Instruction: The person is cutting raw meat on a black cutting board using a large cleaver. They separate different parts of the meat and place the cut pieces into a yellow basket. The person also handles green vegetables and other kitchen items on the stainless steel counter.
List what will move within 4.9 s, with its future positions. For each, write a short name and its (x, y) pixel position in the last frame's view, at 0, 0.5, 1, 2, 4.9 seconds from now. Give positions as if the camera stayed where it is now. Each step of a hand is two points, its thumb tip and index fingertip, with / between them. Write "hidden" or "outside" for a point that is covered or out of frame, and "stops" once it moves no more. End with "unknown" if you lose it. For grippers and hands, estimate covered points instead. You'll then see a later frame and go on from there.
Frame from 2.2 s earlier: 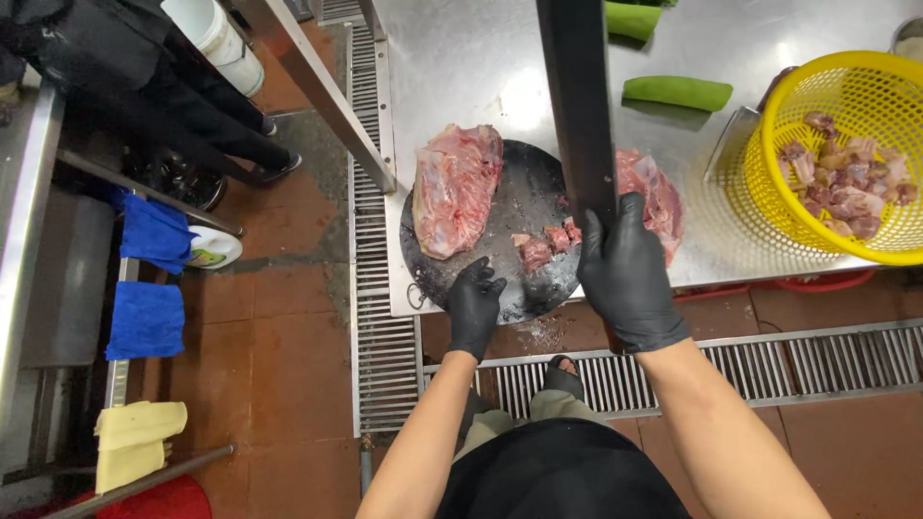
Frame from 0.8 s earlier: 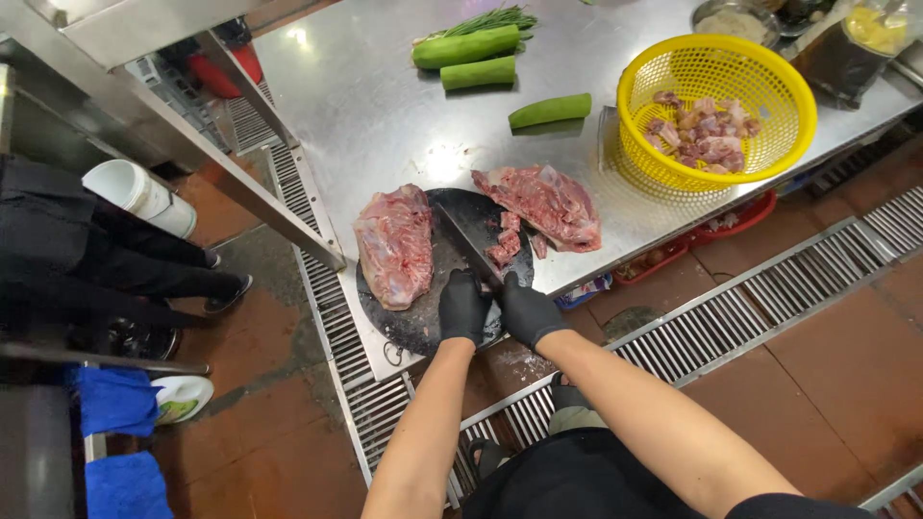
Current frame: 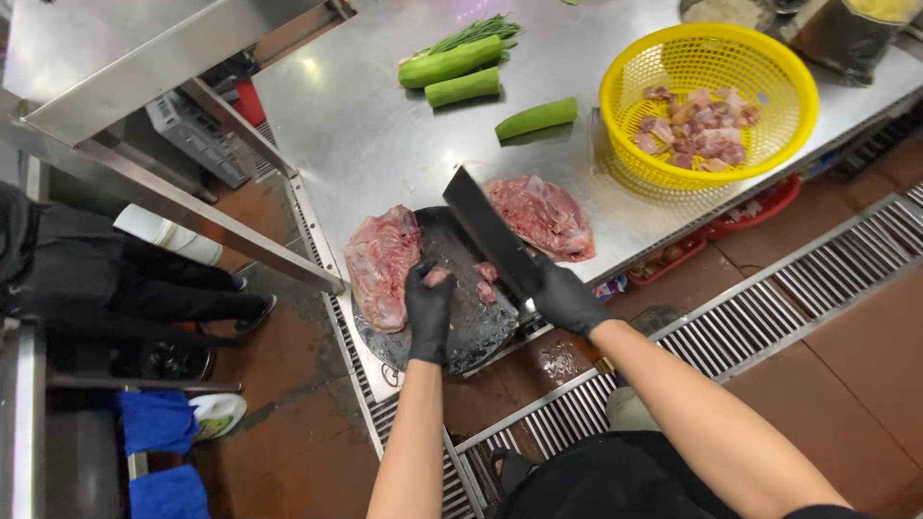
large cleaver with wooden handle: (493, 235) (657, 144) (690, 130) (844, 109) (763, 161)
duck half with dark red flesh: (541, 218) (541, 218) (541, 218) (541, 218) (509, 193)
handful of chopped meat chunks: (459, 278) (514, 207) (506, 208) hidden hidden
left hand: (449, 271)/(435, 260) (506, 275)/(516, 235) (487, 231)/(489, 233) (550, 260)/(540, 256) (485, 180)/(475, 178)
right hand: (526, 284)/(533, 264) (682, 191)/(689, 188) (702, 171)/(710, 174) (821, 162)/(834, 167) (762, 218)/(772, 215)

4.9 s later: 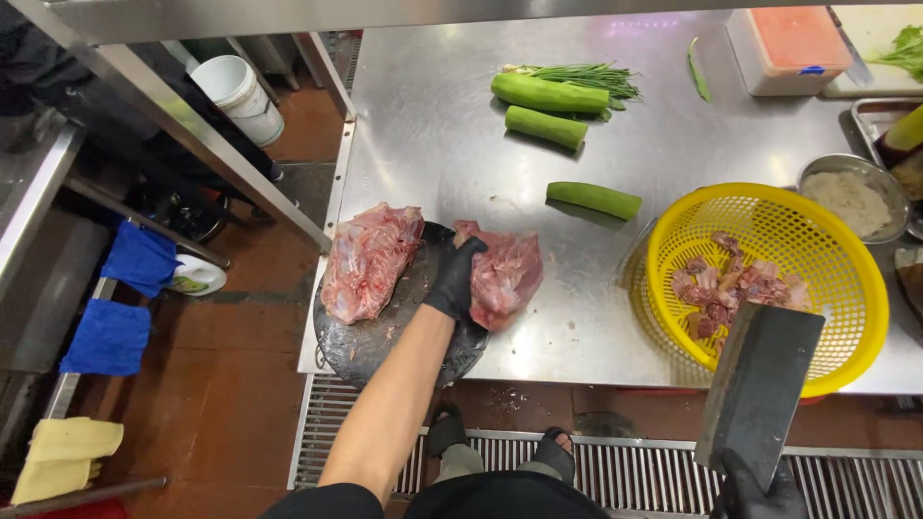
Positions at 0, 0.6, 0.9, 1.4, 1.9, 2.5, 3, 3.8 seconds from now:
large cleaver with wooden handle: (759, 396) (656, 338) (644, 343) (576, 317) (524, 334) (437, 365) (439, 373) (409, 366)
duck half with dark red flesh: (500, 272) (450, 281) (447, 280) (466, 276) (457, 272) (471, 281) stops
left hand: (485, 248)/(479, 239) (464, 297)/(462, 263) (433, 319)/(424, 268) (475, 283)/(447, 298) (449, 323)/(427, 305) (412, 353)/(402, 337) (390, 361)/(385, 360) (383, 357)/(375, 360)
right hand: (721, 451)/(734, 454) (653, 412)/(660, 415) (642, 411)/(647, 418) (579, 383)/(583, 384) (542, 401)/(539, 384) (461, 432)/(472, 430) (480, 442)/(483, 405) (465, 443)/(462, 409)

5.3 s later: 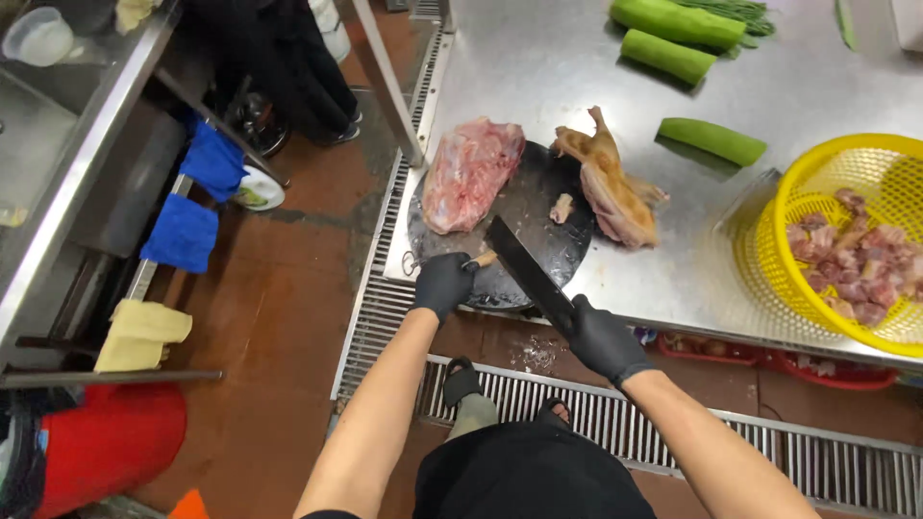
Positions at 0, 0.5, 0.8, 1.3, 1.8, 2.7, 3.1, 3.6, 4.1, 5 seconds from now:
large cleaver with wooden handle: (529, 277) (718, 318) (806, 389) (849, 410) (803, 388) (728, 355) (610, 282) (527, 179) (490, 234) (512, 210)
duck half with pink flesh and yellow skin: (469, 173) (469, 173) (469, 173) (469, 173) (474, 173) (572, 200) (556, 193) (537, 200) (535, 203) (541, 188)
cut duck wing section: (483, 259) hidden hidden hidden (882, 261) stops
left hand: (475, 265)/(469, 271) (575, 222)/(581, 190) (579, 228)/(578, 217) outside/(912, 151) (475, 185)/(434, 161) (568, 173)/(573, 153) (516, 172)/(509, 163) (472, 185)/(467, 169) (456, 164)/(464, 172) (486, 162)/(481, 189)
right hand: (566, 336)/(575, 305) (717, 373)/(719, 372) (787, 437)/(779, 447) (814, 457)/(809, 474) unknown

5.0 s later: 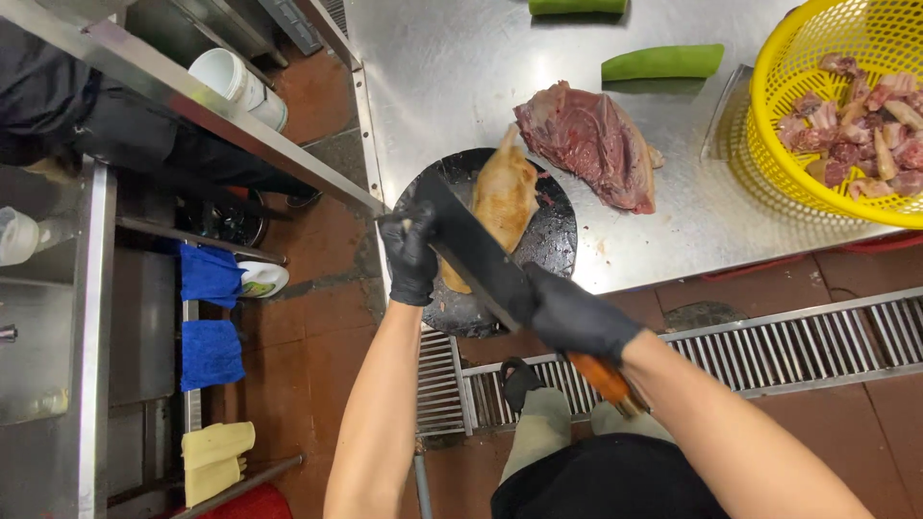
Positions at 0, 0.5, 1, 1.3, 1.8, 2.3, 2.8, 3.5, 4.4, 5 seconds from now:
large cleaver with wooden handle: (475, 257) (534, 255) (573, 253) (574, 276) (531, 283) (494, 266) (466, 265) (475, 232) (618, 190) (488, 276)
duck half with pink flesh and yellow skin: (500, 206) (488, 227) (505, 246) (506, 245) (522, 246) (543, 282) (525, 255) (523, 247) (521, 149) (467, 202)
left hand: (433, 207)/(440, 235) (365, 204)/(386, 230) (482, 280)/(432, 270) (439, 284)/(439, 282) (418, 273)/(416, 275) (462, 280)/(442, 275) (457, 294)/(439, 290) (422, 250)/(419, 247) (430, 151)/(440, 156) (447, 306)/(447, 303)
right hand: (511, 320)/(509, 296) (576, 325)/(568, 300) (605, 319)/(615, 295) (604, 335)/(597, 322) (569, 338)/(565, 317) (525, 337)/(533, 318) (500, 338)/(513, 306) (504, 302)/(517, 275) (594, 280)/(604, 258) (543, 328)/(548, 315)

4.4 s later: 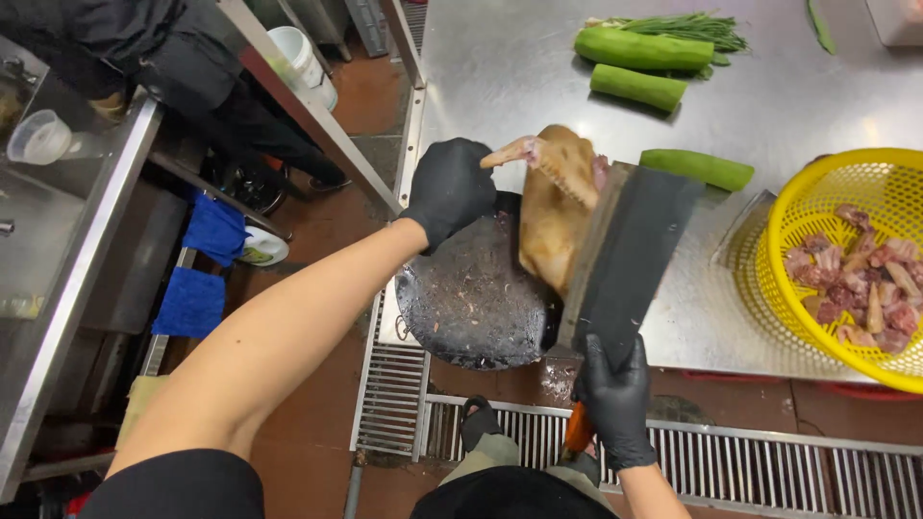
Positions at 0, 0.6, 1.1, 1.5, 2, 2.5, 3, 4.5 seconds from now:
large cleaver with wooden handle: (632, 267) (490, 309) (469, 330) (452, 273) (458, 319) (408, 291) (469, 302) (571, 258)
duck half with pink flesh and yellow skin: (560, 206) (501, 232) (505, 254) (512, 249) (505, 253) (510, 252) (498, 251) (498, 251)
left hand: (475, 182)/(482, 189) (441, 326)/(441, 323) (436, 335)/(438, 340) (442, 329)/(444, 336) (447, 342)/(443, 347) (443, 340)/(444, 345) (462, 342)/(449, 331) (486, 331)/(487, 303)
right hand: (589, 341)/(603, 324) (528, 372)/(536, 362) (519, 378)/(524, 349) (507, 363)/(510, 346) (512, 370)/(516, 326) (460, 336)/(475, 316) (514, 336)/(527, 315) (583, 321)/(598, 323)

